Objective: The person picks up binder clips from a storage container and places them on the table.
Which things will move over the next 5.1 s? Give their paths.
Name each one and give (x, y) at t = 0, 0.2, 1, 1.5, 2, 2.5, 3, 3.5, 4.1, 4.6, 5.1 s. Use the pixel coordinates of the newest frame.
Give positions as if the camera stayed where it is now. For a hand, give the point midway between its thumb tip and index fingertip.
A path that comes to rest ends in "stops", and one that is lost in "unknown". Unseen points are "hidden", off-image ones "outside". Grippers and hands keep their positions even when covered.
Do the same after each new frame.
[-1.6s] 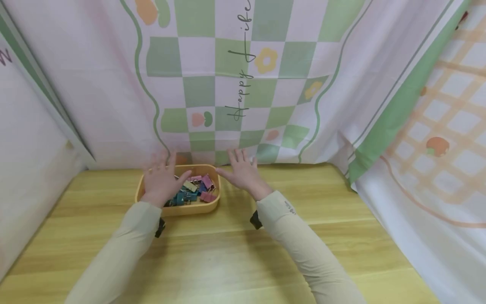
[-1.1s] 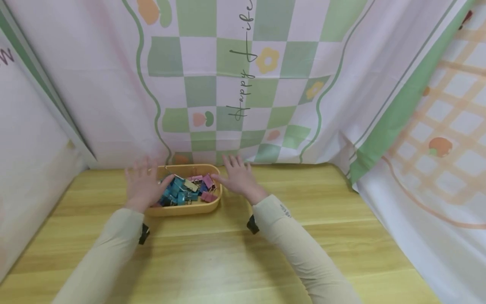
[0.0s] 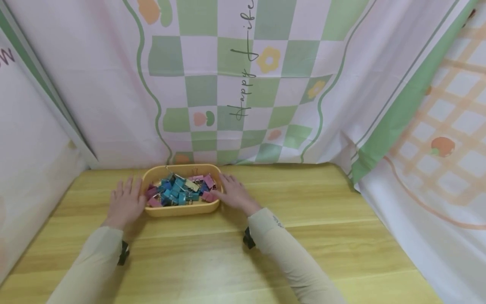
orange plastic tray: (181, 190) (181, 190) (182, 195) (183, 206) (184, 216) (185, 221) stops
teal binder clip: (179, 183) (179, 183) (179, 190) (180, 201) (181, 213) (181, 218) (181, 218) (181, 218) (181, 218) (181, 218) (184, 211)
pink binder clip: (209, 182) (209, 182) (210, 186) (212, 195) (215, 205) stops
pink binder clip: (197, 178) (197, 178) (197, 183) (199, 192) (201, 201) stops
pale yellow binder clip: (192, 186) (192, 186) (193, 191) (194, 201) (195, 210) (196, 215) stops
left hand: (152, 185) (152, 186) (151, 191) (150, 202) (149, 212) (148, 216) (149, 217) stops
right hand: (225, 181) (226, 182) (227, 188) (230, 198) (233, 209) (234, 213) (233, 209) (215, 201) (194, 215) (194, 220) (196, 211)

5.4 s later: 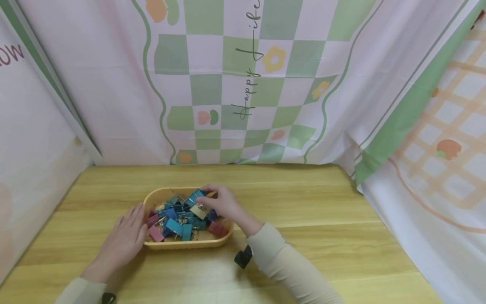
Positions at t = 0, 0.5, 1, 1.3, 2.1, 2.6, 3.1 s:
teal binder clip: (194, 198) (223, 178) (241, 182) (244, 191) (245, 196) stops
right hand: (208, 195) (236, 173) (254, 176) (255, 184) (255, 189) (256, 189) (261, 184)

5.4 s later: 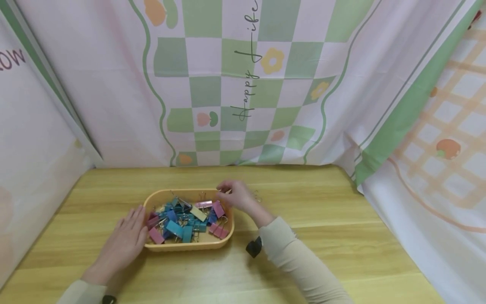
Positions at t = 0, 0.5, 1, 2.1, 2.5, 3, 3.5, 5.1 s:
pink binder clip: (219, 209) (219, 209) (218, 209) (214, 199) (220, 189) (237, 179) (256, 176) (268, 197)
right hand: (226, 192) (225, 200) (224, 202) (230, 188) (240, 179) (260, 168) (279, 169) (291, 192)

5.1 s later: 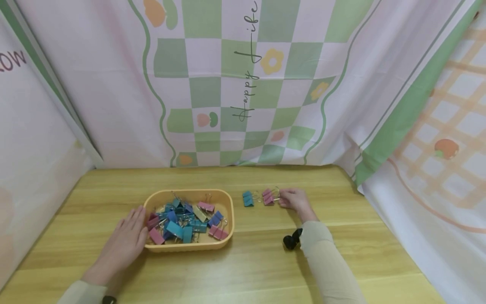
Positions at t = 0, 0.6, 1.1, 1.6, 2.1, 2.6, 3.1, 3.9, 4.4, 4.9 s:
right hand: (291, 192) (292, 193) (294, 178) (274, 166) (248, 170) (227, 185) (216, 198) (211, 209) (212, 205) (216, 196)

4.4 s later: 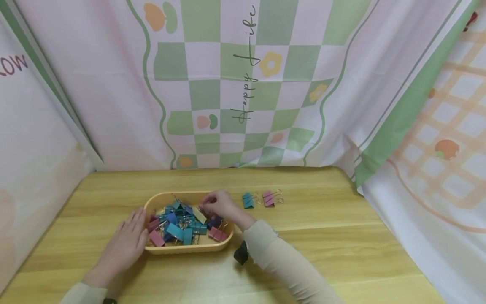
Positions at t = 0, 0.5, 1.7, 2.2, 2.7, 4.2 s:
pink binder clip: (206, 208) (205, 202) (239, 174) (265, 169) (284, 177) (289, 199)
right hand: (212, 206) (215, 197) (257, 165) (284, 160) (305, 170) (308, 189)

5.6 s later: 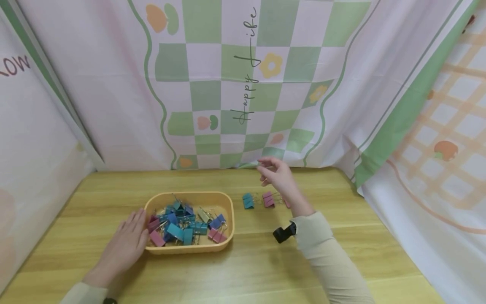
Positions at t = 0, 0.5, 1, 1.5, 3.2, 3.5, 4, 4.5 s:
pale yellow binder clip: (204, 216) (204, 216) (204, 216) (204, 216) (205, 202) (209, 195) (225, 180) (248, 165)
right hand: (268, 165) (236, 176) (217, 192) (211, 202) (215, 195) (221, 187) (240, 170) (265, 154)

